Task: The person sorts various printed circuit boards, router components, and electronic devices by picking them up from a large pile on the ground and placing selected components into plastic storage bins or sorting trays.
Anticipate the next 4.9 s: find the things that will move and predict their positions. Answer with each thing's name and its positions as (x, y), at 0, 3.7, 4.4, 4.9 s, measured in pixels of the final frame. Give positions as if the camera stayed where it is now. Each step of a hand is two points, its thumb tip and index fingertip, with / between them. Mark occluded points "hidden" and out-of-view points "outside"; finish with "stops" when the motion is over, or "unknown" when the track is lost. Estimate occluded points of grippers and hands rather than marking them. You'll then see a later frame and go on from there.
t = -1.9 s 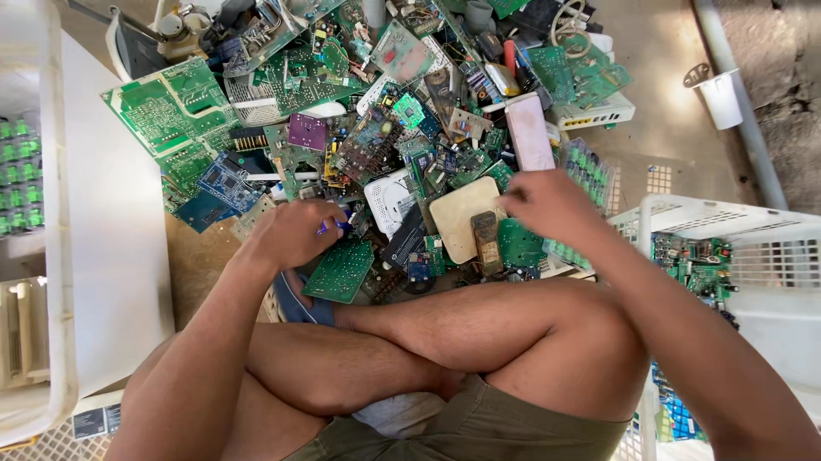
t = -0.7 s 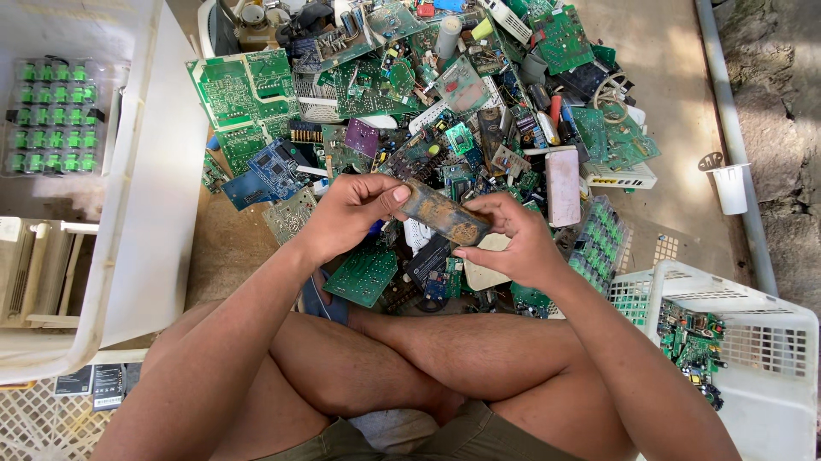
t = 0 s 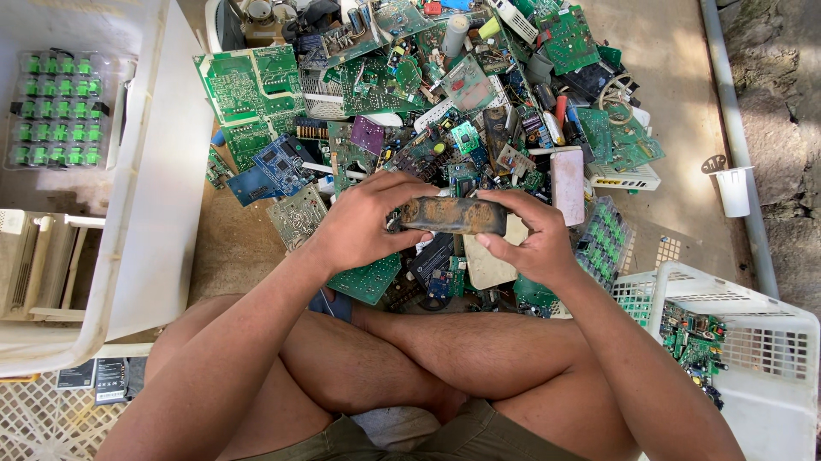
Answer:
beige square plastic device: (493, 256) (483, 252) (527, 192) (476, 167)
left hand: (430, 235)/(439, 188) (147, 228)/(131, 207) (419, 201)/(425, 185) (418, 174)/(419, 156)
right hand: (475, 235)/(482, 195) (488, 264)/(486, 219) (548, 187)/(557, 169) (494, 199)/(498, 172)

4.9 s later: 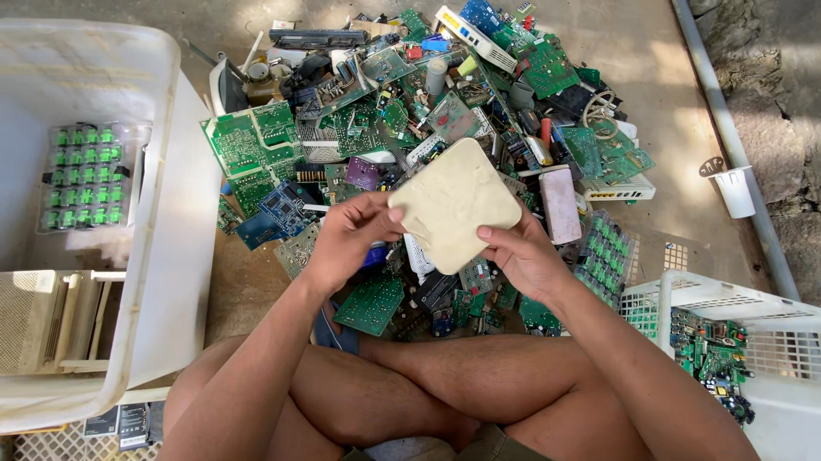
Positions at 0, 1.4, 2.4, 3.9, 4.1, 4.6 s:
beige square plastic device: (455, 205) (467, 227) (450, 257) (43, 89) (13, 105) (58, 143)
left hand: (403, 215)/(405, 196) (415, 242)/(413, 193) (370, 230)/(393, 210) (18, 103)/(2, 115) outside (40, 155)/(30, 163)
right hand: (482, 230)/(484, 203) (525, 205)/(514, 205) (498, 251)/(485, 218) (451, 261)/(457, 219) (445, 262)/(453, 223) (448, 262)/(452, 232)

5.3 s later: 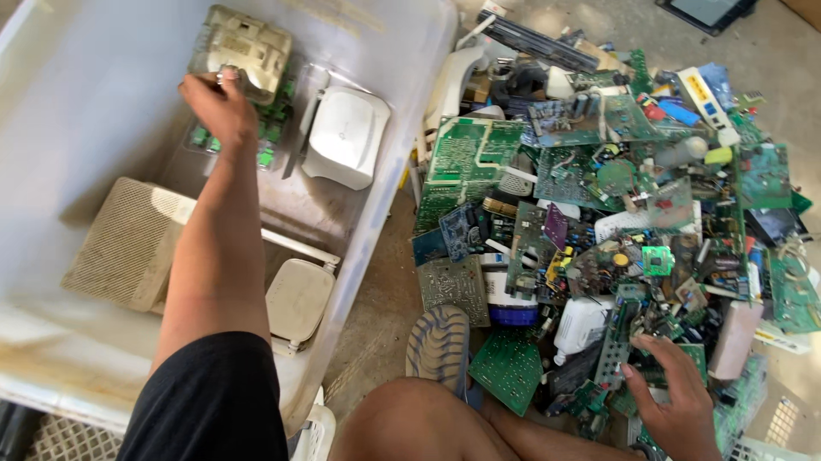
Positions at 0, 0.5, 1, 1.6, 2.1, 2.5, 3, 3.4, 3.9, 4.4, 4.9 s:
beige square plastic device: (241, 54) (255, 65) (248, 67) stops
white router with antennas: (581, 327) (581, 327) (581, 327) (573, 349) (617, 373) (748, 386) (711, 392) (648, 430) (682, 427) (708, 435) (689, 420)
left hand: (225, 72)/(219, 84) (272, 99)/(218, 80) (577, 191)/(570, 151) (576, 337)/(564, 295) (572, 343)/(557, 295) (641, 337)/(599, 310) (691, 351)/(684, 337) (710, 422)/(714, 394) (733, 431)/(726, 402) (734, 397)/(759, 373) outside/(703, 333)
right hand: (628, 373)/(639, 343) (633, 372)/(641, 345) (606, 353)/(576, 329) (581, 318)/(561, 314) (653, 354)/(626, 344) outside/(816, 444) outside (673, 443)/(655, 395) (684, 444)/(679, 410) (742, 441)/(715, 396) (740, 439)/(716, 394)

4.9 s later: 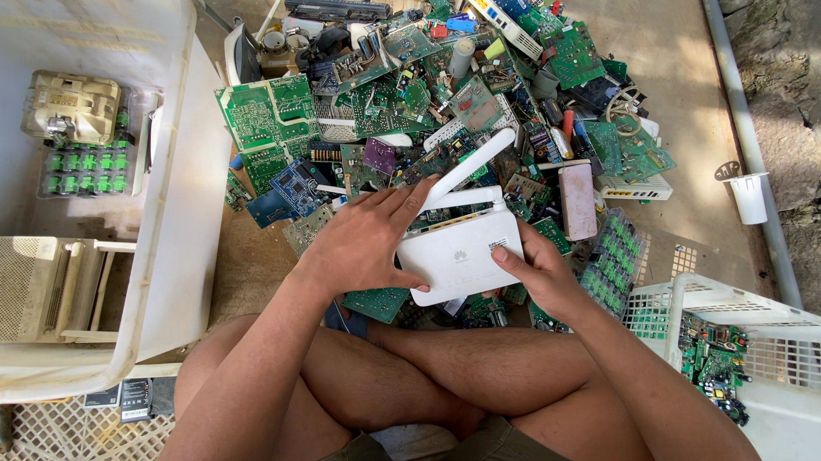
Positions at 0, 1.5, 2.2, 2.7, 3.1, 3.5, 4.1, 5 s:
white router with antennas: (460, 255) (465, 232) (3, 226) (60, 205) (181, 132) (203, 127) (187, 126) (146, 123)
long green circuit board with LCD: hidden hidden (477, 243) (477, 243) (477, 243) (477, 243) (482, 258) (496, 244)
left hand: (436, 294)/(432, 178) (435, 251)/(433, 212) outside (13, 199)/(20, 197) (145, 108)/(144, 122) (176, 111)/(141, 92) (162, 14)/(170, 23) (418, 261)/(409, 225)
right hand: (495, 253)/(481, 228) (549, 223)/(520, 189) (521, 223)/(505, 216) (506, 231)/(494, 225) (512, 237)/(498, 228) (507, 241)/(494, 232) (491, 243)/(489, 243) (505, 246)/(510, 246)

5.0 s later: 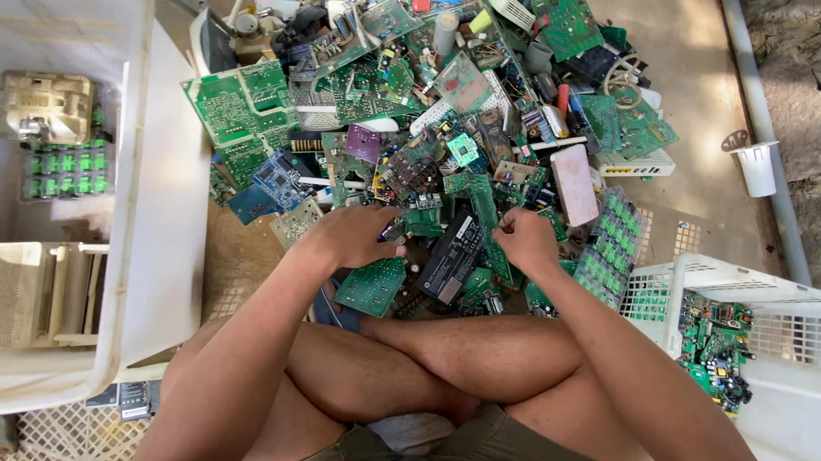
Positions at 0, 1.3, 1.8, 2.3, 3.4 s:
long green circuit board with LCD: (489, 227) (442, 201) (439, 174) (444, 180) (444, 169)
left hand: (405, 250)/(395, 213) (395, 202)/(406, 186) (354, 151)/(378, 129) (356, 159)/(375, 143) (353, 134)/(370, 129)
right hand: (497, 229)/(503, 229) (523, 195)/(534, 154) (522, 206)/(539, 155) (529, 204)/(547, 148) (524, 204)/(539, 153)

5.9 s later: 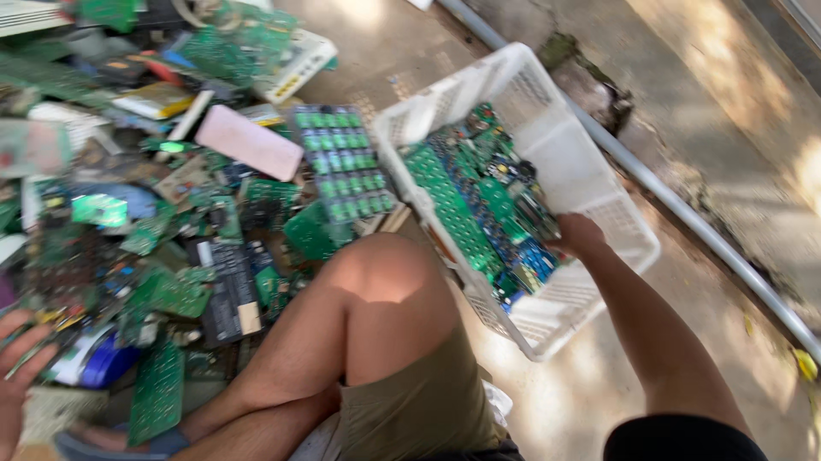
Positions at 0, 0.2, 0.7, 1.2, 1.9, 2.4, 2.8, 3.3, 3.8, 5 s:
long green circuit board with LCD: (535, 215) (523, 228) stops
small green rectangular circuit board: hidden hidden (217, 230) (158, 228) (1, 326) outside outside (3, 354) (26, 319) (36, 288)
right hand: (543, 246)/(557, 230) (518, 224)/(540, 213) (232, 220)/(219, 207) (159, 234)/(150, 225) (64, 294)/(53, 287) (22, 369)/(10, 391) (20, 374)/(10, 392) (46, 352)/(16, 375) (29, 297)/(0, 274) (60, 292)/(15, 253)

